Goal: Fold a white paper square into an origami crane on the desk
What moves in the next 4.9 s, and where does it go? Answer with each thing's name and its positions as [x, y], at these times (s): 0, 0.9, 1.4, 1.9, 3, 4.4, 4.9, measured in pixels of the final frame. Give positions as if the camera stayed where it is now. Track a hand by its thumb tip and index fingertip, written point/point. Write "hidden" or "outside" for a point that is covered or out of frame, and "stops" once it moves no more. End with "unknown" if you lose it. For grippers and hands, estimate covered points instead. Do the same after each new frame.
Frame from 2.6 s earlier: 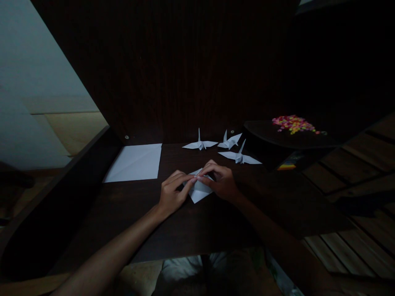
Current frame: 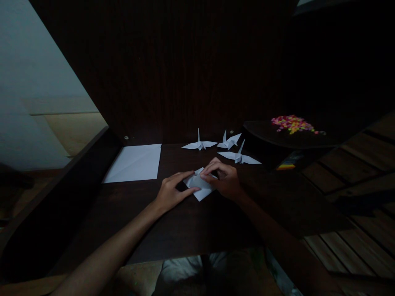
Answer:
partly folded white origami paper: [199, 183] [196, 176] [195, 179] [195, 180] [196, 180] [195, 180] [192, 182]
left hand: [197, 190]/[194, 171] [188, 184]/[185, 167] [185, 182]/[189, 174] [193, 189]/[193, 175] [198, 216]/[197, 177] [194, 188]/[194, 184] [191, 186]/[194, 173]
right hand: [203, 177]/[205, 177] [200, 192]/[198, 193] [198, 190]/[196, 192] [199, 193]/[197, 193] [198, 177]/[194, 173] [201, 186]/[195, 175] [200, 185]/[192, 176]

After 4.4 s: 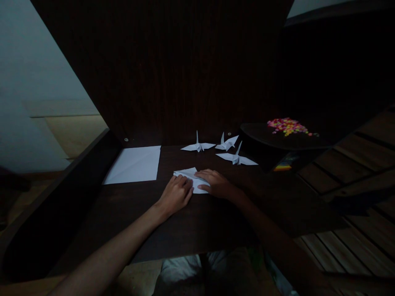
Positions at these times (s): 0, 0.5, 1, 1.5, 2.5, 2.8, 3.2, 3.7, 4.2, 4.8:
left hand: [193, 189]/[193, 185] [190, 186]/[192, 174] [188, 184]/[189, 175] [178, 186]/[186, 182] [182, 189]/[186, 187] [183, 189]/[187, 187] [189, 191]/[193, 187] [190, 196]/[193, 178] [190, 207]/[194, 179] [192, 202]/[194, 179]
right hand: [199, 187]/[194, 176] [199, 186]/[191, 178] [197, 187]/[191, 175] [199, 185]/[191, 177] [202, 184]/[190, 177] [204, 182]/[190, 177] [204, 177]/[194, 173] [197, 185]/[196, 168] [197, 183]/[200, 162] [198, 183]/[193, 170]

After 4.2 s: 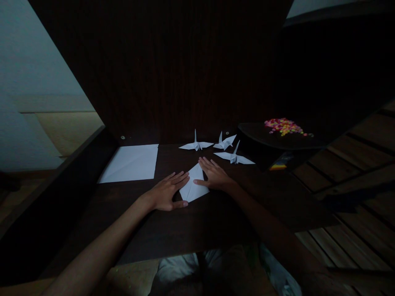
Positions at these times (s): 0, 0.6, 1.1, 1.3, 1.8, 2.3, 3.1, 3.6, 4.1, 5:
partly folded white origami paper: [193, 185] [193, 185] [194, 184] [193, 184] [191, 179] [190, 176] stops
left hand: [187, 206]/[191, 177] [190, 201]/[192, 178] [190, 202]/[194, 180] [191, 202]/[193, 180] [180, 193]/[192, 181] [183, 188]/[183, 183] [177, 183]/[184, 182] [191, 188]/[192, 175] [191, 190]/[189, 175] [187, 191]/[189, 176]
right hand: [194, 182]/[198, 161] [195, 182]/[190, 169] [195, 184]/[188, 173] [195, 185]/[188, 173] [197, 182]/[194, 167] [206, 173]/[204, 165] [199, 175]/[194, 166] [193, 179]/[187, 170] [193, 180]/[188, 171] [197, 178]/[192, 169]

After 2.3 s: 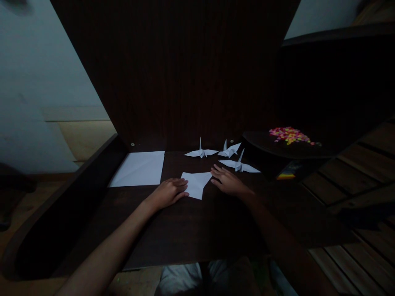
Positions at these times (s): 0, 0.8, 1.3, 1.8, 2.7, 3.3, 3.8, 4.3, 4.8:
left hand: [187, 195]/[188, 190] [182, 190]/[189, 188] [195, 195]/[197, 181] [195, 197]/[194, 181] [192, 198]/[194, 183] [189, 191]/[191, 177] [188, 190]/[189, 188] [189, 188]/[190, 187] [185, 185]/[190, 180]
right hand: [211, 181]/[209, 173] [204, 183]/[199, 173] [198, 186]/[192, 177] [197, 187]/[193, 178] [201, 185]/[197, 176] [205, 188]/[200, 179] [200, 192]/[196, 185] [199, 184]/[198, 186] [200, 180]/[196, 177]

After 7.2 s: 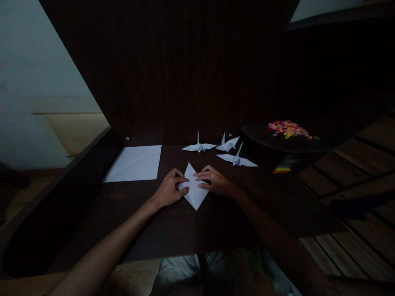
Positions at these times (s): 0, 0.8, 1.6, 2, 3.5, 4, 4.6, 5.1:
partly folded white origami paper: [193, 187] [193, 186] [193, 187] [193, 187] [186, 188] [186, 189] [183, 190] [180, 189]
left hand: [188, 188]/[190, 182] [188, 200]/[189, 188] [186, 188]/[190, 181] [184, 187]/[190, 175] [180, 179]/[188, 165] [180, 179]/[187, 161] [178, 180]/[187, 162] [179, 178]/[183, 159]
right hand: [198, 188]/[194, 182] [200, 197]/[195, 186] [200, 194]/[194, 183] [199, 185]/[196, 185] [189, 193]/[195, 190] [192, 203]/[192, 187] [194, 208]/[193, 193] [194, 209]/[190, 193]

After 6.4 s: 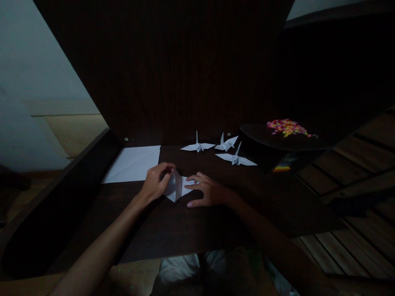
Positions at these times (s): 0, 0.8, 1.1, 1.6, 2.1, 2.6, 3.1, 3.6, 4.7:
partly folded white origami paper: [178, 186] [180, 176] [181, 176] [183, 175] [185, 178] stops
left hand: [170, 172]/[175, 168] [181, 184]/[179, 172] [180, 189]/[183, 182] [177, 189]/[184, 184] [186, 191]/[190, 185] [188, 190]/[192, 185] [191, 187]/[191, 183] [195, 187]/[192, 186] [194, 184]/[189, 185]
right hand: [190, 209]/[185, 189] [184, 198]/[184, 181] [189, 192]/[185, 180] [189, 192]/[185, 182] [194, 195]/[190, 167] [197, 186]/[193, 185] [202, 189]/[201, 188] [203, 189]/[202, 188] [209, 185]/[207, 186]

